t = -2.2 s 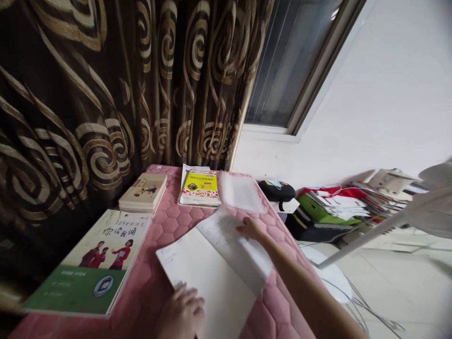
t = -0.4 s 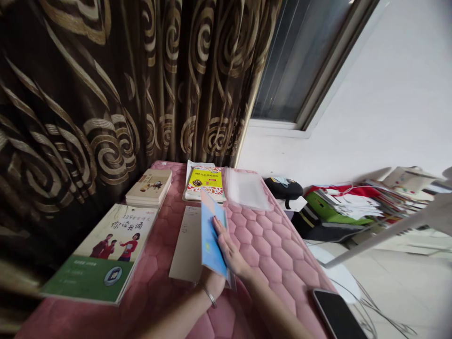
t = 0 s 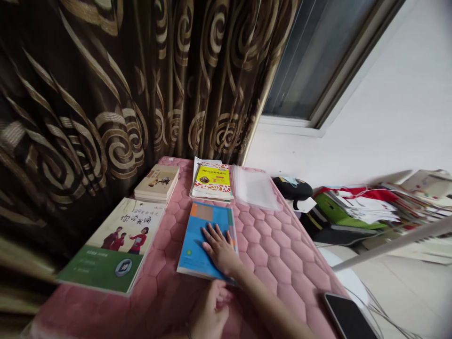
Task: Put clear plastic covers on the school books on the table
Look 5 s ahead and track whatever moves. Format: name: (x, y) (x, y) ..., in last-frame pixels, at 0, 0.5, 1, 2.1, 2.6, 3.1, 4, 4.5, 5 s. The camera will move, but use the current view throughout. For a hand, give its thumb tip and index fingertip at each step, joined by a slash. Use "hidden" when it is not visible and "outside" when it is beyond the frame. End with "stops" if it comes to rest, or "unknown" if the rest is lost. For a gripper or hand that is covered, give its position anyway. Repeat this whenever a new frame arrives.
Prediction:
left hand: (227, 311)/(232, 291) (197, 241)/(196, 227) (198, 242)/(195, 226) unknown
right hand: (202, 244)/(201, 229) (201, 248)/(202, 230) (216, 234)/(220, 220) unknown

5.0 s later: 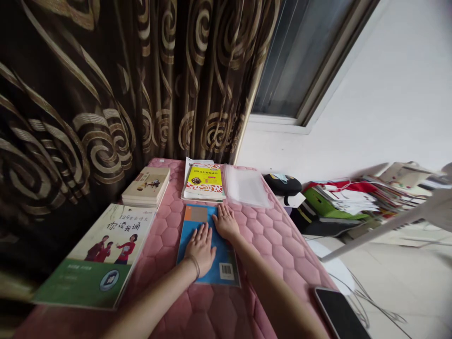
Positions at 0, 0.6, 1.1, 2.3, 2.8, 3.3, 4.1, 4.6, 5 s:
blue math textbook in clear plastic cover: (208, 243) (207, 241) (204, 242) (204, 241) (196, 221) (204, 244) (212, 239) stops
left hand: (214, 246)/(210, 227) (190, 263)/(195, 244) (187, 257)/(188, 242) (195, 247)/(194, 245) unknown

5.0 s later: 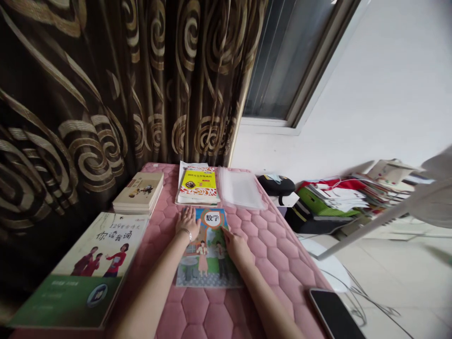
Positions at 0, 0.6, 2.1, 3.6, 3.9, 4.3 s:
left hand: (200, 219)/(196, 208) (194, 221)/(193, 209) (193, 263)/(196, 243) (202, 286)/(205, 271) (183, 283)/(189, 272) (173, 284)/(182, 274)
right hand: (227, 234)/(222, 227) (191, 221)/(193, 210) (202, 267)/(204, 245) (208, 284)/(208, 275) (228, 285)/(226, 275) (242, 284)/(237, 276)

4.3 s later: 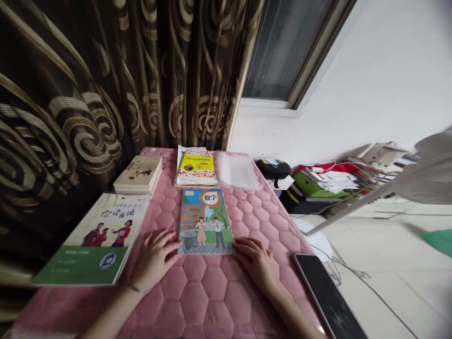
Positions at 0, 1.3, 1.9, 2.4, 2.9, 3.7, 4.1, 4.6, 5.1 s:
blue math textbook in clear plastic cover: (204, 220) (205, 221) (204, 221) (206, 225) (207, 213) (207, 208) stops
left hand: (175, 252)/(182, 244) (175, 252)/(183, 248) (198, 252)/(202, 246) (190, 251)/(199, 244) (174, 211)/(183, 206) (174, 210)/(175, 208) (202, 225)/(203, 221) (193, 227)/(195, 223) (172, 226)/(177, 223)
right hand: (236, 251)/(232, 246) (235, 253)/(231, 246) (207, 202)/(204, 197) (207, 193)/(211, 190) (235, 208)/(239, 212) (233, 204)/(235, 209) (220, 217)/(221, 215) (219, 225)/(218, 222) (243, 226)/(235, 224)

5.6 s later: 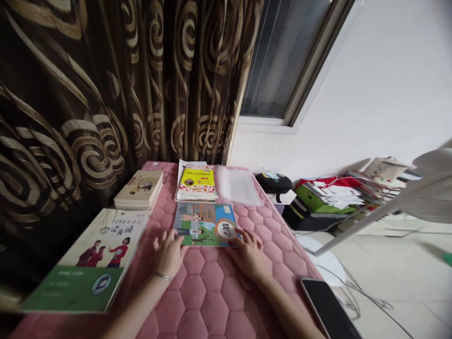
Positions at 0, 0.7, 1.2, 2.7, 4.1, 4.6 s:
blue math textbook in clear plastic cover: (205, 224) (205, 223) (205, 224) (203, 237) stops
left hand: (184, 245)/(185, 240) (174, 244)/(177, 240) (169, 244)/(175, 241) (179, 229)/(187, 228) (197, 268)/(206, 264) (175, 266)/(182, 264)
right hand: (229, 247)/(227, 240) (236, 245)/(234, 239) (243, 244)/(238, 241) (226, 241)/(226, 235) (206, 274)/(206, 259) (230, 271)/(224, 261)

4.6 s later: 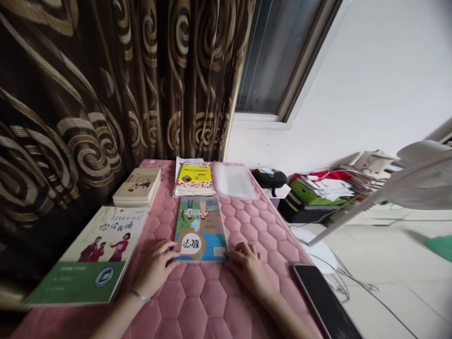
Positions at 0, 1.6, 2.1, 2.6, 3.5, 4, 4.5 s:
blue math textbook in clear plastic cover: (201, 228) (200, 228) (201, 229) (201, 239) (207, 219) (205, 217) (204, 217)
left hand: (175, 259)/(182, 256) (178, 260)/(183, 260) (200, 258)/(201, 257) (173, 259)/(182, 257) (180, 222)/(182, 216) (178, 218)/(180, 214) (197, 232)/(205, 232)
right hand: (228, 261)/(222, 253) (226, 246)/(223, 251) unknown

